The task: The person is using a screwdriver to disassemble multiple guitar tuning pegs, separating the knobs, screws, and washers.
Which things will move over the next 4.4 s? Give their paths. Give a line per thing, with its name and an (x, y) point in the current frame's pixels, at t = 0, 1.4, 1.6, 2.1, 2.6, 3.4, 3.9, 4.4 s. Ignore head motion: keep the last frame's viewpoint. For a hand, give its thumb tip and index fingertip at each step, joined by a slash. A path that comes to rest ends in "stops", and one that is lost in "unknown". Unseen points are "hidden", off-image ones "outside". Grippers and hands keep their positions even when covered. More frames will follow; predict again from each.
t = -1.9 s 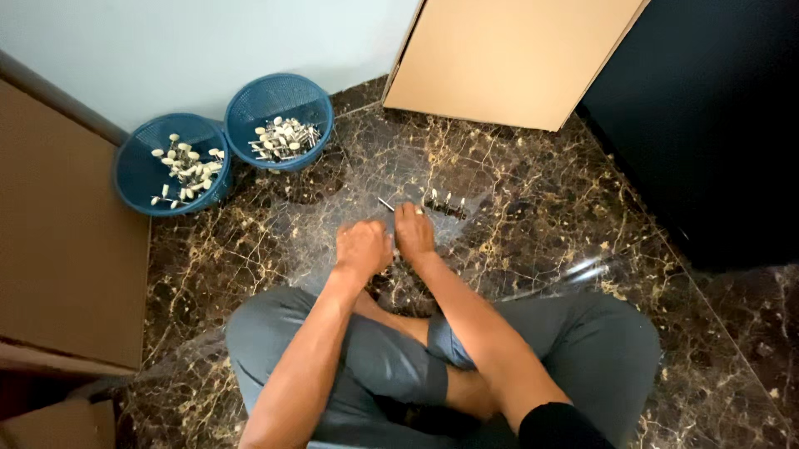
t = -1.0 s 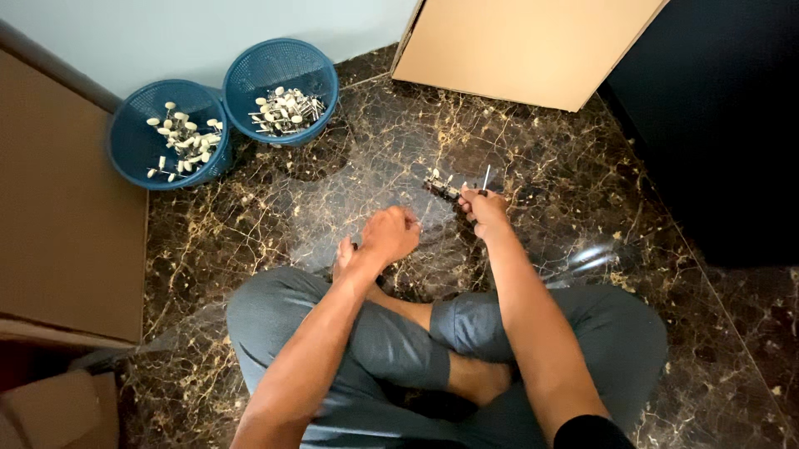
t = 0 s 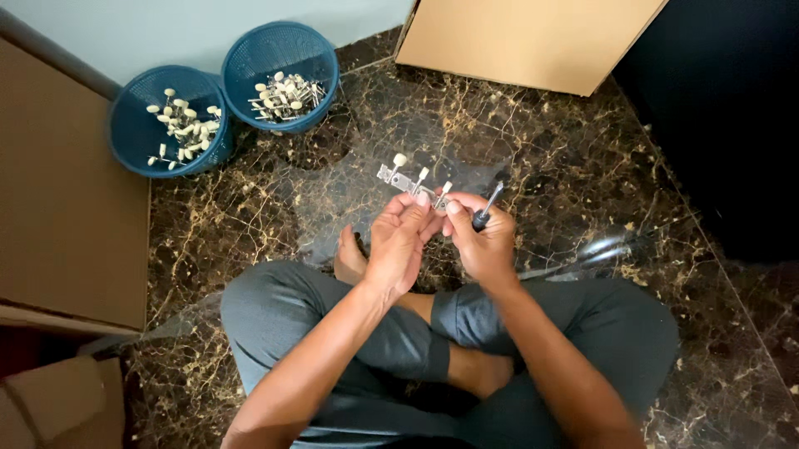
black-handled screwdriver: (483, 215) (444, 221) (444, 220) stops
metal guitar tuner plate with pegs: (413, 188) (380, 190) (382, 193) (386, 199) (387, 196) (393, 195) stops
cream tuning knob with shaft: (446, 190) (405, 173) (407, 174) (409, 177) (411, 176) (416, 175) stops
left hand: (425, 197)/(423, 194) (402, 185)/(408, 181) (404, 187)/(410, 184) (406, 189)/(410, 185) (409, 189)/(413, 186) (413, 186)/(413, 181) (410, 188)/(412, 183) (412, 191)/(416, 190)
right hand: (450, 204)/(443, 198) (442, 227)/(446, 216) (443, 226)/(446, 214) (448, 226)/(449, 218) (449, 227)/(449, 214) (452, 228)/(444, 232) (447, 232)/(454, 219) (446, 230)/(462, 210)

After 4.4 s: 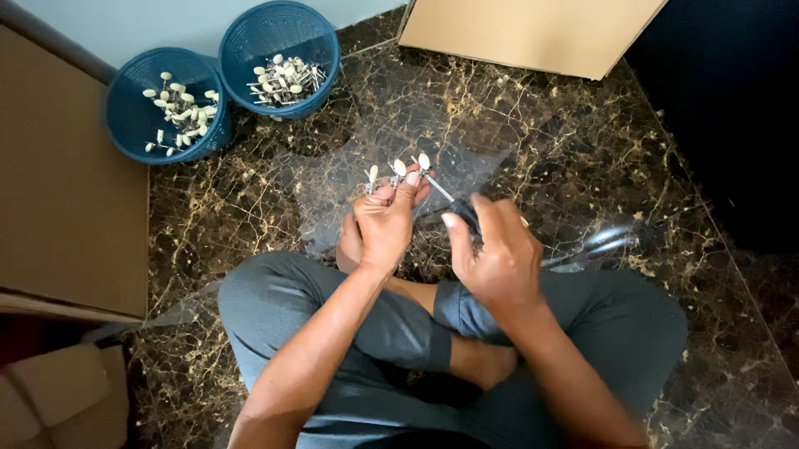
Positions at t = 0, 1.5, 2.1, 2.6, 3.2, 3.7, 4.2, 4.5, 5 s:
right hand: (451, 215)/(468, 195) (450, 212)/(454, 202) (452, 222)/(451, 211) (453, 220)/(451, 206) (449, 216)/(454, 203) (453, 214)/(459, 205) (444, 214)/(452, 196) (449, 213)/(453, 198) (451, 216)/(460, 208)

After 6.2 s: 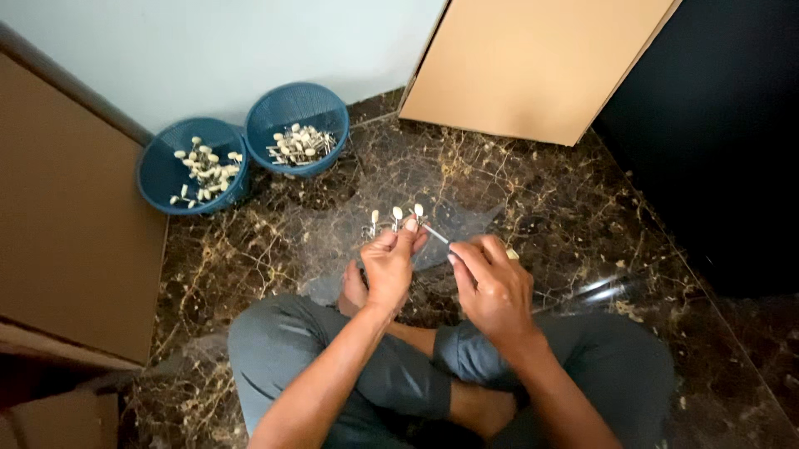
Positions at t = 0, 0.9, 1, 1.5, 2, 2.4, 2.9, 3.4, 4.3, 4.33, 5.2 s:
black-handled screwdriver: (451, 246) (448, 247) (448, 248) (447, 246) (439, 246) (439, 249) (476, 220) (472, 215) (496, 200) (496, 200) (531, 203)
right hand: (451, 258)/(450, 252) (456, 258)/(450, 251) (457, 259)/(449, 252) (453, 258)/(452, 239) (423, 252)/(424, 233) (422, 245)/(421, 239) (449, 233)/(449, 232) (462, 222)/(462, 220) (496, 201)/(495, 194) (496, 201)/(495, 194) (504, 198)/(509, 193)

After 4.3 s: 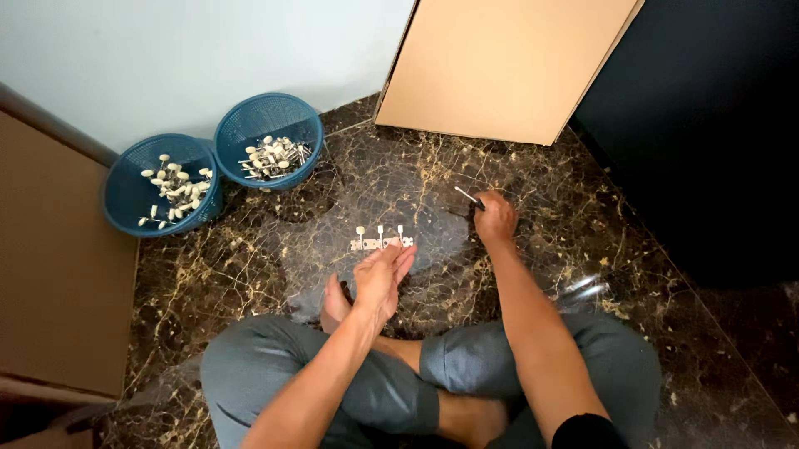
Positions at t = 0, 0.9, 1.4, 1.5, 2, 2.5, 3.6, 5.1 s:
black-handled screwdriver: (478, 203) (513, 205) (445, 214) (447, 212) (451, 213) (539, 183) (516, 188) hidden
metal guitar tuner plate with pegs: (382, 243) (382, 239) (387, 232) (390, 232) stops
cream tuning knob with shaft: (401, 231) (401, 227) (406, 221) (410, 221) (416, 225) stops
left hand: (398, 240)/(403, 245) (398, 236)/(404, 239) (403, 228)/(409, 233) (406, 230)/(412, 235) (412, 233)/(418, 238) stops
right hand: (478, 204)/(477, 198) (486, 202)/(491, 196) (420, 227)/(411, 219) (420, 225)/(411, 217) (427, 229)/(424, 225) (516, 193)/(519, 187) (510, 195)/(506, 194) (433, 230)/(434, 227)

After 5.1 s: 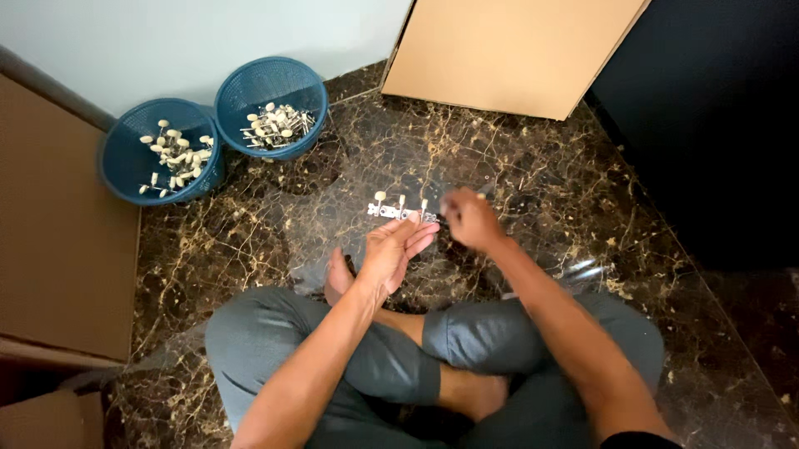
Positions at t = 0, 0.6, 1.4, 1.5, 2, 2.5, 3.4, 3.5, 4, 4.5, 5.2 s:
metal guitar tuner plate with pegs: (402, 213) (401, 213) (406, 212) (408, 213) (401, 212) (394, 205) (414, 217) (416, 216) (411, 214) (402, 207) (427, 206)
cream tuning knob with shaft: (424, 206) (423, 210) (421, 215) (421, 216) (421, 216) (432, 224) (554, 191) stops
left hand: (418, 212)/(425, 218) (419, 212)/(424, 217) (416, 214)/(424, 218) (416, 215)/(423, 219) (413, 217)/(420, 218) (404, 207)/(409, 211) (426, 222)/(432, 225) (426, 222)/(433, 225) (423, 218)/(428, 220) (417, 208)/(426, 208) (416, 199)/(419, 192)
right hand: (441, 207)/(442, 204) (417, 212)/(414, 212) (424, 209)/(417, 212) (422, 209)/(415, 210) (420, 224)/(412, 215) (422, 234)/(425, 229) (552, 190)/(553, 183) (552, 188)/(553, 183) (547, 172)/(559, 166) (432, 220)/(431, 220) (460, 203)/(458, 216)

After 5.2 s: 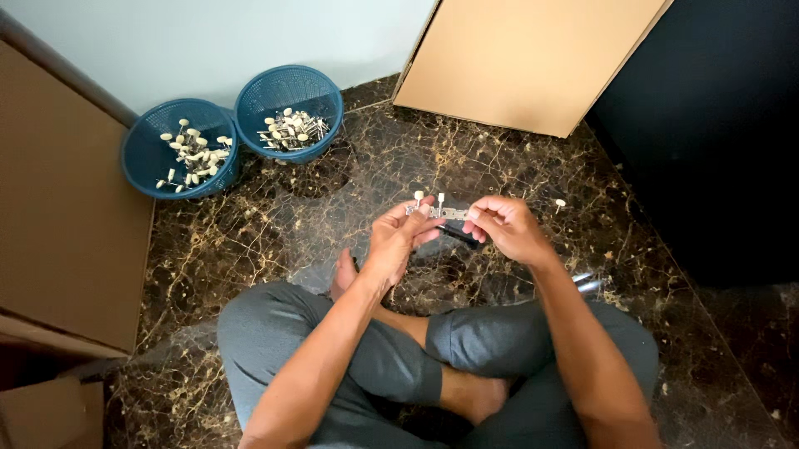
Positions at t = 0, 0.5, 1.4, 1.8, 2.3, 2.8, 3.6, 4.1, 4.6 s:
black-handled screwdriver: (449, 231) (447, 226) (472, 219) (453, 229) (450, 227) (439, 228) (427, 229) (422, 227) (423, 224)
metal guitar tuner plate with pegs: (438, 212) (432, 210) (422, 207) (424, 207) (425, 208) (415, 210) stops
left hand: (429, 204)/(430, 199) (420, 202)/(426, 199) (407, 200)/(413, 199) (410, 202)/(413, 199) (410, 203)/(413, 198) (406, 206)/(409, 203) stops
right hand: (470, 210)/(467, 222) (449, 232)/(458, 216) (479, 230)/(479, 220) (456, 235)/(464, 226) (454, 233)/(462, 226) (447, 232)/(462, 243) (436, 237)/(451, 228) stops

